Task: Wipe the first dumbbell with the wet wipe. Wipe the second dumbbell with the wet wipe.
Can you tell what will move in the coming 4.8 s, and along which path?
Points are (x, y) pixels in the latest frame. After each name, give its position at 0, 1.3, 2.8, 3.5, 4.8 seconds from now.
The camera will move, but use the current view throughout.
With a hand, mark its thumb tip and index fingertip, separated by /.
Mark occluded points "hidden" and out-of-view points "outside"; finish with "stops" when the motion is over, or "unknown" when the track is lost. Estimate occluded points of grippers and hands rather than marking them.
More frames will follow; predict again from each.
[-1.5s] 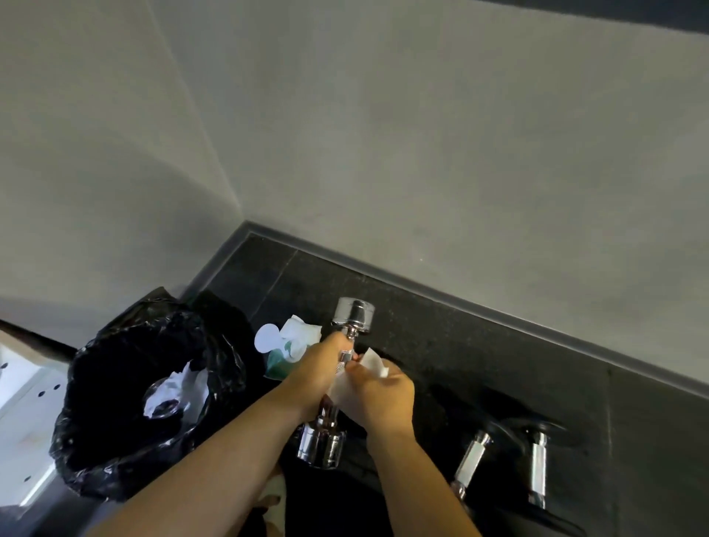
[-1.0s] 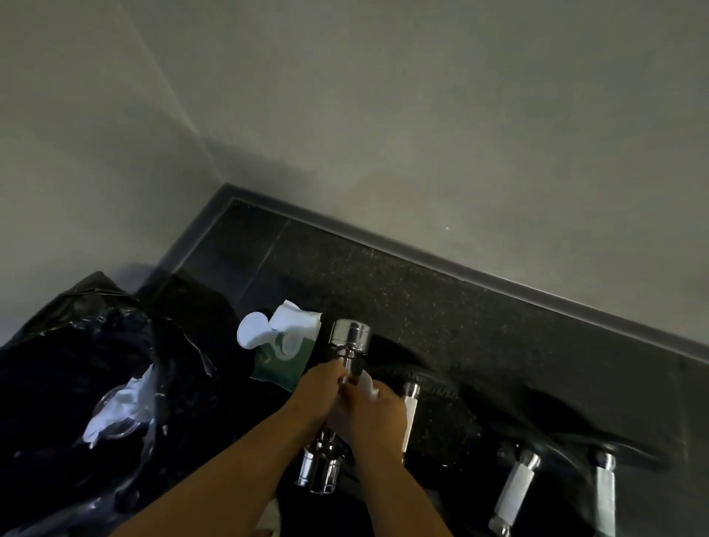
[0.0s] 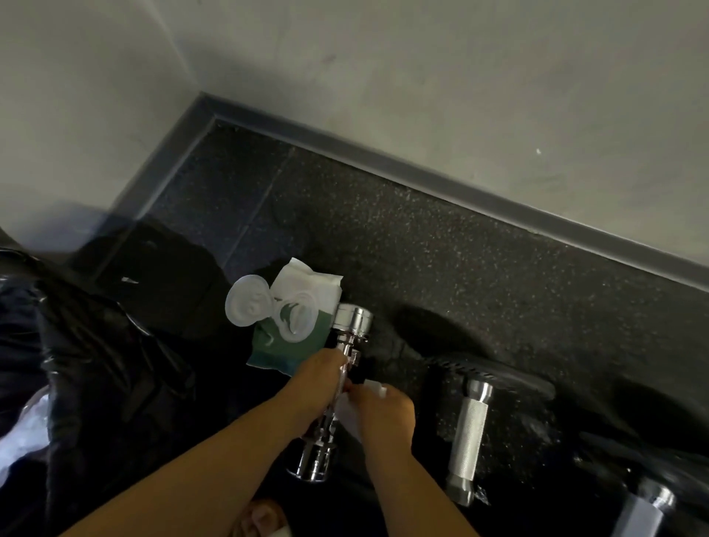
small chrome dumbbell with thicker ends: (331, 393) (361, 392) (347, 392) stops
small slim chrome dumbbell: hidden (387, 421) (384, 418) (389, 393) hidden
white wet wipe: (356, 407) (387, 415) (402, 424) (418, 413) hidden
left hand: (342, 363)/(347, 379) (369, 363)/(364, 371) (385, 394)/(385, 400) (396, 384)/(387, 390) unknown
right hand: (357, 385)/(356, 397) (386, 394)/(397, 403) (386, 385)/(390, 403) (384, 369)/(398, 383) unknown

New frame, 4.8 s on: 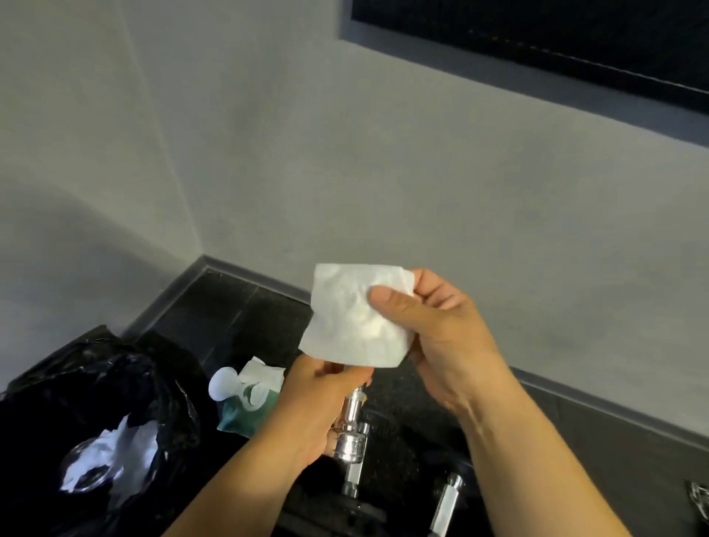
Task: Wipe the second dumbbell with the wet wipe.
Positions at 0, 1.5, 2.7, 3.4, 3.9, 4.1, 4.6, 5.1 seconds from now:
small slim chrome dumbbell: (354, 396) (396, 347) (509, 325) outside outside (706, 345) outside outside
white wet wipe: (357, 314) (392, 311) (493, 277) (657, 295) outside (662, 367) outside hidden
left hand: (376, 360)/(370, 355) (395, 367)/(401, 359) (523, 377)/(512, 422) outside outside outside outside outside
right hand: (368, 301)/(377, 293) (378, 267)/(388, 289) (509, 198)/(510, 241) (648, 211)/(660, 245) (670, 284)/(705, 309) (635, 298)/(622, 316) (708, 389)/(696, 378) unknown

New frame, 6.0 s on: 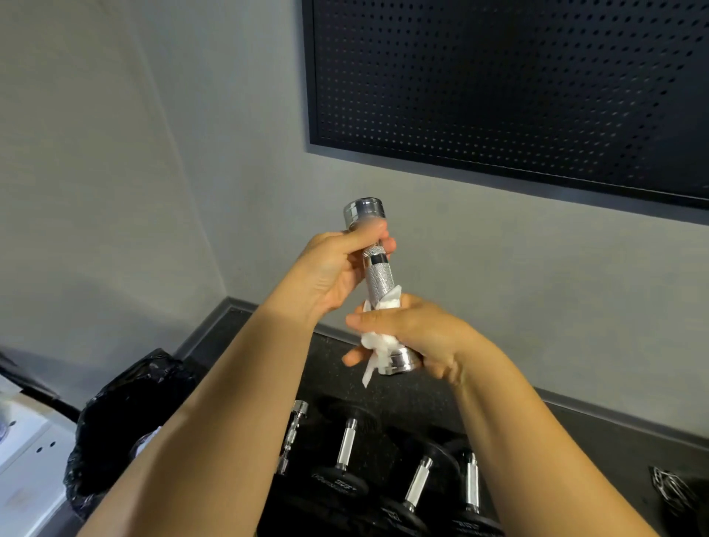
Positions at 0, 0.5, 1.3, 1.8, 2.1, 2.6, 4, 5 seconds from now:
small slim chrome dumbbell: (380, 286) (374, 282) (339, 277) (326, 281) (334, 282) (342, 272) (329, 291) (330, 306)
white wet wipe: (381, 333) (378, 321) (412, 290) (389, 323) (393, 299) (392, 324) (388, 336) (379, 336)
left hand: (389, 227)/(389, 234) (369, 226)/(374, 233) (331, 250)/(332, 252) (313, 256)/(316, 257) (314, 256)/(322, 259) (313, 208)/(331, 244) (301, 225)/(316, 265) (316, 284)/(321, 286)
right hand: (344, 326)/(356, 320) (340, 324)/(351, 316) (412, 257)/(400, 279) (377, 298)/(374, 264) (387, 282)/(386, 270) (406, 279)/(388, 311) (387, 298)/(366, 336) (403, 288)/(357, 288)

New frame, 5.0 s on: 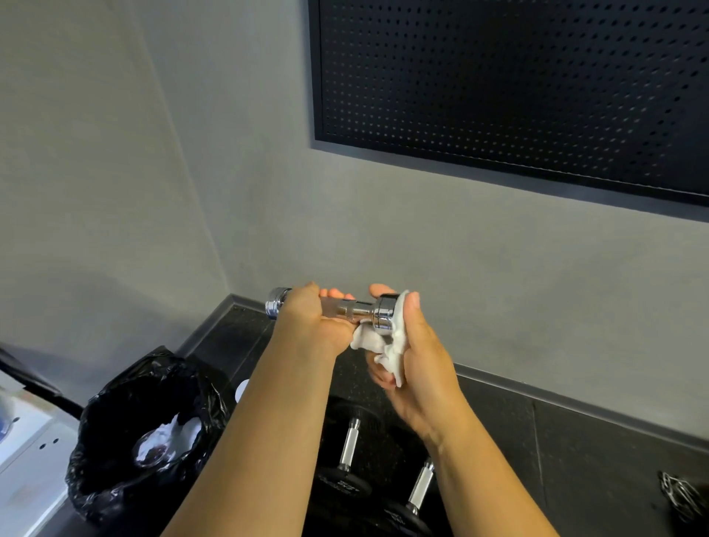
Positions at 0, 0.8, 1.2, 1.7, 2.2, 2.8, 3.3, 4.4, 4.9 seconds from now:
small slim chrome dumbbell: (336, 308) (342, 317) (345, 310) (347, 320) (378, 328) (388, 351) (383, 349) (388, 347) (378, 338)
white wet wipe: (387, 340) (396, 349) (404, 334) (403, 349) (383, 265) (406, 264) (412, 276) (423, 284) (417, 288)
left hand: (321, 284)/(326, 287) (333, 297)/(339, 294) (337, 288)/(340, 289) (339, 292)/(343, 298) (400, 289)/(410, 271) (435, 315)/(432, 319) (410, 332)/(407, 324) (410, 325)/(430, 362) (392, 331)/(379, 343)
right hand: (412, 291)/(364, 290) (414, 306)/(373, 321) (432, 277)/(385, 289) (433, 294)/(385, 323) (395, 231)/(391, 209) (391, 251)/(381, 232) (385, 276)/(398, 265) (416, 256)/(418, 257) (396, 273)/(403, 271)

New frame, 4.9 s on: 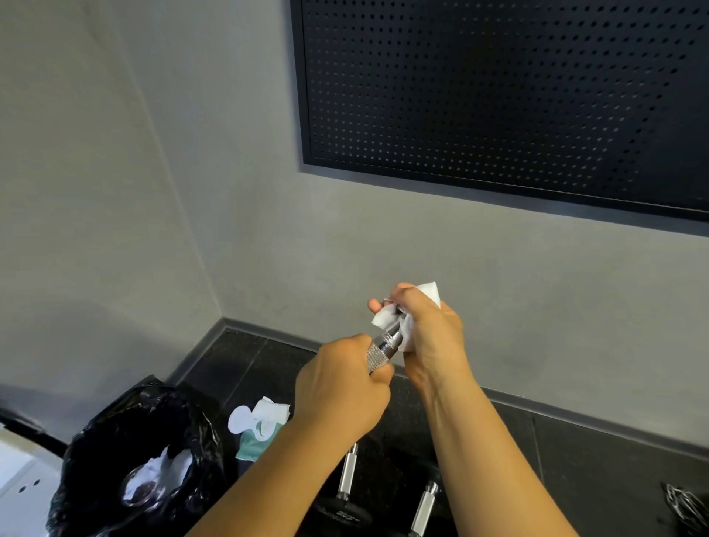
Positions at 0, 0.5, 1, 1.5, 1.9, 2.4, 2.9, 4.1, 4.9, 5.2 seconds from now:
small slim chrome dumbbell: (370, 363) (349, 367) (356, 366) (358, 369) (361, 370) (363, 370) (354, 382) (314, 445) (308, 465) (310, 471)
white wet wipe: (408, 311) (389, 342) (402, 324) (398, 321) (405, 330) (395, 317) (403, 349) (327, 446) (316, 467) (317, 472)
left hand: (384, 355)/(372, 368) (390, 346)/(383, 369) (391, 370)/(378, 379) (393, 372)/(379, 381) (387, 375)/(382, 380) (388, 374)/(383, 382) (375, 367)/(375, 376) (319, 438)/(323, 447) (313, 463)/(315, 467) (315, 471)/(318, 474)
right hand: (386, 296)/(393, 294) (391, 309)/(368, 294) (412, 296)/(377, 303) (387, 293)/(367, 303) (410, 302)/(383, 306) (386, 289)/(374, 302) (411, 334)/(397, 327) (328, 436)/(325, 427) (316, 459)/(311, 450) (316, 464)/(311, 454)

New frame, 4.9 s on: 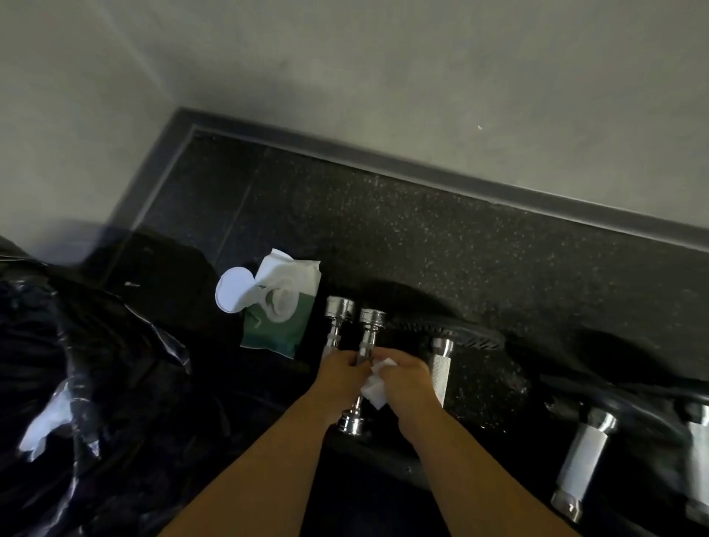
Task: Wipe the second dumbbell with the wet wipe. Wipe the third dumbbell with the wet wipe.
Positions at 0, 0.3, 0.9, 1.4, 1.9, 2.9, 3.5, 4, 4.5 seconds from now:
white wet wipe: (377, 383) (377, 381) (380, 381) (456, 399) (525, 398) hidden hidden hidden hidden
left hand: (370, 366)/(375, 375) (373, 370)/(378, 375) (366, 359)/(378, 367) (427, 375)/(424, 385) (452, 389)/(436, 382) unknown
right hand: (377, 368)/(366, 353) (376, 367)/(365, 351) (380, 369)/(368, 347) (457, 388)/(447, 366) (529, 364)/(518, 369) unknown

